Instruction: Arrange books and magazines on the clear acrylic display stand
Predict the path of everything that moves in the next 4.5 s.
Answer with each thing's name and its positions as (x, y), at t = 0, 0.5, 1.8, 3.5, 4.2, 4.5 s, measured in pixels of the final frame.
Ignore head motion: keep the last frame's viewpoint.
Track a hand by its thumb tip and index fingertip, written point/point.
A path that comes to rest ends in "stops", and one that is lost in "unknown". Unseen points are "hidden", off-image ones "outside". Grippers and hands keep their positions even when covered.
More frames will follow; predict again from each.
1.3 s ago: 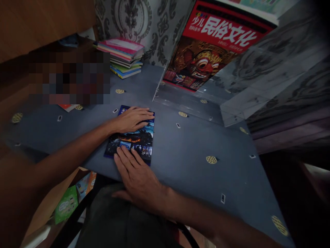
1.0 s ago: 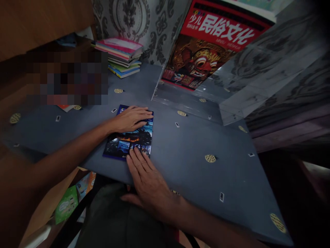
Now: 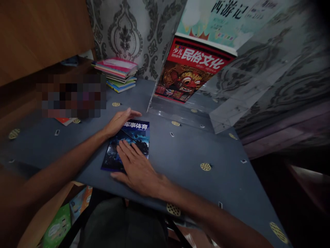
dark blue military and sports book: (128, 145) (128, 145) (133, 138) (191, 78) (204, 47) (194, 60)
left hand: (131, 108)/(141, 115) (130, 108)/(138, 113) (128, 116)/(132, 120) (174, 65)/(174, 61) (176, 44)/(183, 35) (169, 57)/(174, 46)
right hand: (108, 175)/(115, 147) (130, 144)/(138, 129) (146, 134)/(154, 121) (220, 72)/(206, 86) (228, 54)/(211, 61) (217, 68)/(211, 69)

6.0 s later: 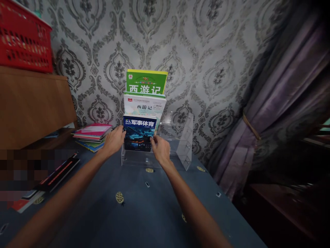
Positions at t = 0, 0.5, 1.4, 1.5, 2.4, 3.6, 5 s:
red and black landmarks book: (54, 175) (54, 175) (54, 175) (54, 175) (54, 175) (75, 190) (93, 204)
left hand: (124, 131)/(124, 132) (124, 131)/(124, 130) (125, 129)/(124, 129) (125, 128)/(124, 129) (124, 130)/(123, 128) (93, 193)/(98, 182) (78, 193)/(85, 183)
right hand: (152, 138)/(151, 137) (150, 137)/(150, 134) (151, 137)/(150, 135) (151, 136)/(150, 135) (150, 138)/(151, 138) (119, 194)/(116, 186) (79, 207)/(91, 181)

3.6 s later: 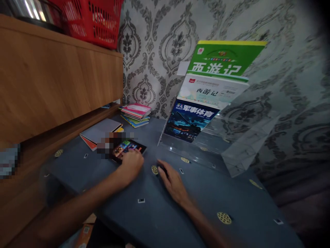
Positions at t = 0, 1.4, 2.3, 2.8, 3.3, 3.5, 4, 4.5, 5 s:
red and black landmarks book: (127, 151) (134, 167) (137, 166) (136, 168) (140, 168) stops
left hand: (137, 159)/(139, 152) (125, 154)/(128, 149) (132, 167)/(136, 161) (151, 152)/(155, 146) (170, 116)/(172, 107) (172, 117)/(175, 107) (173, 118)/(175, 107) (172, 118)/(176, 107) (170, 121)/(174, 111)
right hand: (159, 168)/(155, 161) (126, 164)/(134, 150) (146, 174)/(155, 159) (151, 174)/(155, 159) (201, 126)/(210, 122) (197, 124)/(205, 119) (196, 126)/(199, 123) (196, 126)/(200, 122) (195, 132)/(197, 132)

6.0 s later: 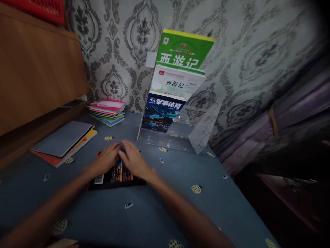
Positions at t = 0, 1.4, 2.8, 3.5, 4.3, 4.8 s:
red and black landmarks book: (117, 169) (115, 175) (112, 172) (127, 173) stops
left hand: (119, 155)/(124, 149) (124, 155)/(113, 156) (116, 152)/(108, 158) (126, 163)/(128, 157) (123, 163)/(128, 157) (119, 170)/(122, 157)
right hand: (121, 150)/(121, 143) (131, 181)/(136, 159) (140, 177)/(137, 175) (153, 167)/(156, 177) (139, 163)/(140, 152) (143, 163)/(141, 153)

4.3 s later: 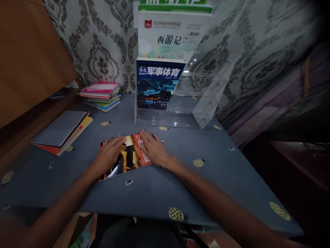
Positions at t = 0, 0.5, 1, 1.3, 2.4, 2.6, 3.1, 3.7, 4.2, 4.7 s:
red and black landmarks book: (125, 156) (125, 155) (125, 155) (133, 158) (135, 159) (135, 159) (135, 159) (134, 159) (133, 155) (136, 150)
left hand: (120, 147)/(126, 140) (117, 153)/(120, 141) (108, 156)/(108, 146) (119, 182)/(117, 175) (119, 151)/(122, 143) (134, 160)/(136, 147) (146, 189)/(158, 182) (127, 168)/(124, 153) (118, 155)/(112, 143) (122, 152)/(122, 142)
right hand: (137, 145)/(137, 134) (141, 144)/(139, 135) (150, 146)/(147, 138) (151, 145)/(146, 140) (140, 143)/(137, 134) (140, 142)/(137, 134) (142, 145)/(140, 136) (150, 174)/(151, 158) (153, 171)/(150, 154) (152, 159)/(149, 146)

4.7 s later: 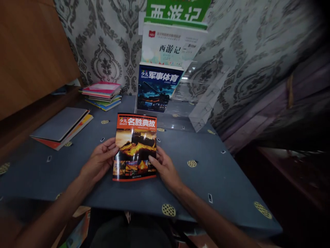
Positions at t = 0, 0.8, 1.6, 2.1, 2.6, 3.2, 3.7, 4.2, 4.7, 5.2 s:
red and black landmarks book: (135, 147) (133, 135) (131, 108) (162, 72) (163, 78) (165, 78) (165, 77) (166, 77) (167, 78) (162, 83)
left hand: (122, 147)/(122, 139) (120, 137)/(122, 131) unknown
right hand: (149, 156)/(147, 144) (147, 147)/(145, 136) (144, 117)/(143, 110) (180, 82)/(182, 70) (180, 85)/(180, 83) (177, 90)/(178, 89) (177, 88)/(178, 87) (176, 85)/(177, 85) (177, 86)/(178, 85) (171, 95)/(172, 93)

